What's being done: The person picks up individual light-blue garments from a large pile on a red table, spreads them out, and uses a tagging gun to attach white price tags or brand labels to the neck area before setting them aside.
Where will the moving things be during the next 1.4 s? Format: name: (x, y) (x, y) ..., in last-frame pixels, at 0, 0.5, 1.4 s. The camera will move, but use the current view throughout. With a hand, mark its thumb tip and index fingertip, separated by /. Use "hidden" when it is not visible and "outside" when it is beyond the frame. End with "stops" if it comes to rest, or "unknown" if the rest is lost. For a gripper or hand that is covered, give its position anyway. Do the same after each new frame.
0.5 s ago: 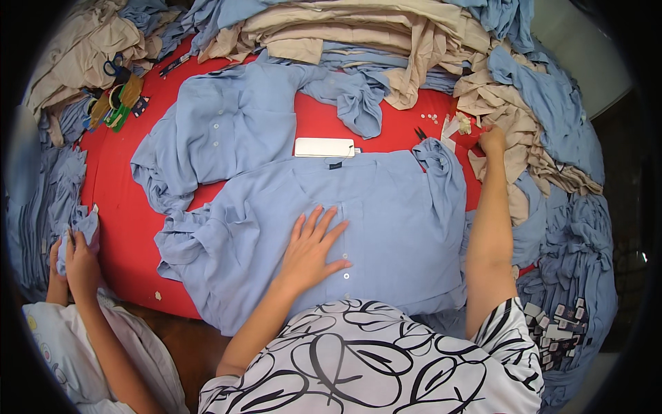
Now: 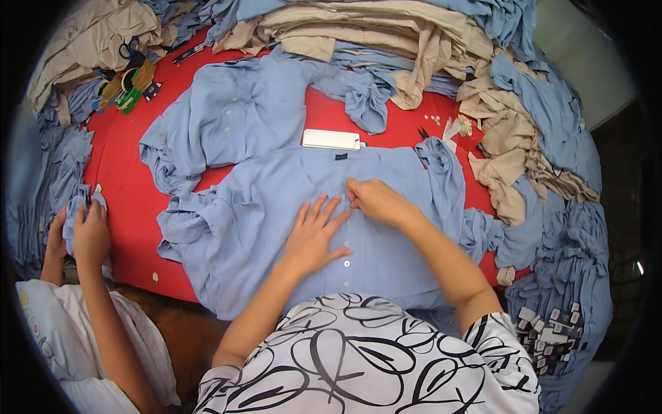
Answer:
light-blue buttoned blouse: (331, 230) (326, 230) (605, 115)
left hand: (348, 252)/(348, 213) (232, 306)/(219, 303) unknown
right hand: (352, 203)/(356, 193) (440, 264)/(455, 261) unknown

